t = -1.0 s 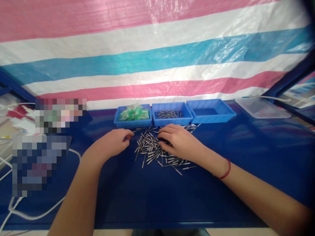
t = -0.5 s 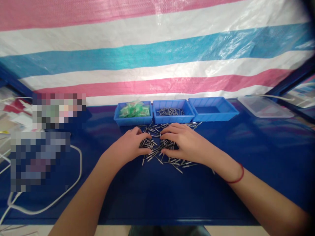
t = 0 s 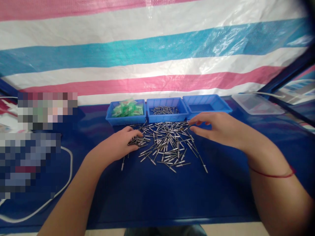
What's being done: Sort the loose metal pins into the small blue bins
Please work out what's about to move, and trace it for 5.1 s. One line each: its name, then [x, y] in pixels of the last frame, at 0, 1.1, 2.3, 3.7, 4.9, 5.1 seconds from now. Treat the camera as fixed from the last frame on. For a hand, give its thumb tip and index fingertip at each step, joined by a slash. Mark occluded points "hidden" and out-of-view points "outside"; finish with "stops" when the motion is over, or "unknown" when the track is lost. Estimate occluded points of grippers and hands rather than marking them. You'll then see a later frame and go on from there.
pile of metal pins: [162, 142] [163, 140] [163, 142] [161, 150] stops
left hand: [138, 146]/[143, 137] [127, 155]/[125, 150] [160, 162]/[154, 134] [157, 138]/[162, 132] [156, 133]/[156, 132] [157, 134]/[156, 134]
right hand: [193, 128]/[188, 126] [199, 132]/[190, 133] [169, 160]/[169, 129] [160, 141]/[160, 142] [158, 136]/[154, 135] [158, 137]/[154, 136]

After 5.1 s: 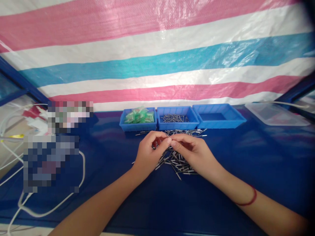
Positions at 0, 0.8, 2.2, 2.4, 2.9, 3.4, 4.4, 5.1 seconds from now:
left hand: [169, 140]/[168, 140] [168, 140]/[170, 139] [170, 144]/[171, 145] [171, 144]/[174, 141] [175, 147]/[176, 145] [172, 144]/[170, 142] [171, 153]/[170, 154] [170, 142]/[171, 141]
right hand: [171, 143]/[167, 142] [177, 139]/[179, 139] [174, 147]/[170, 148] [174, 143]/[171, 143] [176, 140]/[176, 142] [177, 141]/[174, 143] [192, 126]/[191, 125] [173, 143]/[168, 143]

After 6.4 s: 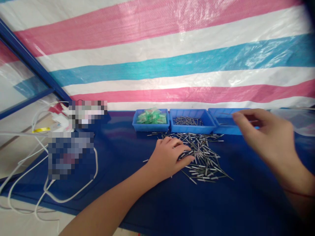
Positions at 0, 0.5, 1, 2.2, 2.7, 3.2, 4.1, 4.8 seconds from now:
metal pin: hidden hidden [186, 144] [187, 143] [239, 111] hidden hidden hidden
left hand: [194, 159]/[191, 152] [187, 157]/[184, 158] [186, 148]/[187, 148] [189, 148]/[187, 145] [191, 160]/[189, 153] [187, 155]/[185, 154] [184, 143]/[185, 145] [184, 141]/[186, 141]
right hand: [234, 118]/[233, 119] [229, 120]/[229, 117] [190, 146]/[188, 144] [193, 144]/[190, 143] [244, 115]/[245, 118] [228, 121]/[227, 120] [189, 147]/[185, 147] [188, 146]/[184, 146]

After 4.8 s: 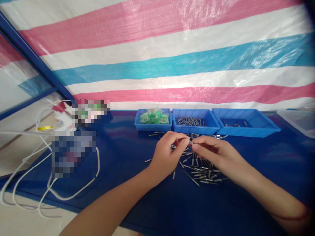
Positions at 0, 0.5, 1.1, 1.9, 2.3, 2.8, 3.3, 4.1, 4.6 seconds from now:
metal pin: [191, 142] [201, 137] hidden hidden hidden hidden hidden hidden hidden
left hand: [187, 142]/[189, 141] [193, 149]/[193, 146] [190, 156]/[188, 156] [187, 144]/[188, 145] [189, 142]/[188, 141] [195, 149]/[196, 147] [192, 147]/[188, 142] [189, 154]/[186, 155] [191, 145]/[190, 147]
right hand: [191, 147]/[187, 146] [207, 136]/[206, 138] [242, 118]/[245, 115] [189, 149]/[186, 145] [193, 147]/[190, 147] [195, 144]/[194, 145] [199, 144]/[194, 144] [232, 122]/[232, 120] [193, 146]/[190, 144]

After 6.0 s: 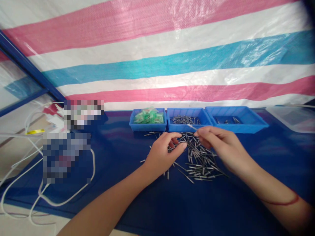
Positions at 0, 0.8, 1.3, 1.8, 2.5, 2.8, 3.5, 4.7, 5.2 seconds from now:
metal pin: hidden hidden hidden [184, 142] [182, 142] [218, 118] hidden hidden hidden
metal pin: hidden hidden hidden hidden hidden hidden hidden [185, 140] [205, 123]
left hand: [185, 146]/[183, 139] [180, 151]/[180, 152] [181, 150]/[178, 152] [186, 147]/[185, 146] [186, 145]/[185, 143] [185, 152]/[183, 146] [183, 144]/[182, 145] [182, 139]/[182, 139] [184, 145]/[182, 138]
right hand: [199, 131]/[197, 137] [201, 129]/[198, 132] [194, 136]/[191, 138] [187, 143]/[184, 143] [188, 143]/[187, 145] [222, 116]/[219, 121] [191, 138]/[190, 140] [186, 144]/[185, 145] [211, 125]/[210, 130]

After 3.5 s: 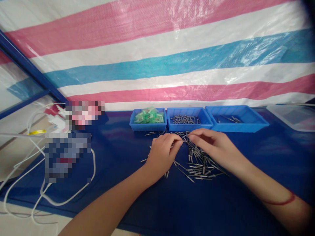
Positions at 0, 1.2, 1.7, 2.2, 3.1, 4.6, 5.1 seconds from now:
metal pin: hidden [184, 139] [205, 122] hidden hidden hidden hidden
metal pin: hidden hidden hidden hidden [179, 147] [211, 110] hidden
left hand: [183, 143]/[182, 144] [182, 139]/[182, 138] [184, 144]/[182, 138] [175, 152]/[171, 148] [178, 151]/[176, 148] [180, 144]/[180, 140] [181, 157]/[176, 154]
right hand: [191, 137]/[190, 140] [186, 143]/[185, 144] [211, 124]/[210, 129] [216, 120]/[214, 118] [185, 148]/[182, 149] [219, 117]/[215, 120] [224, 116]/[220, 114]

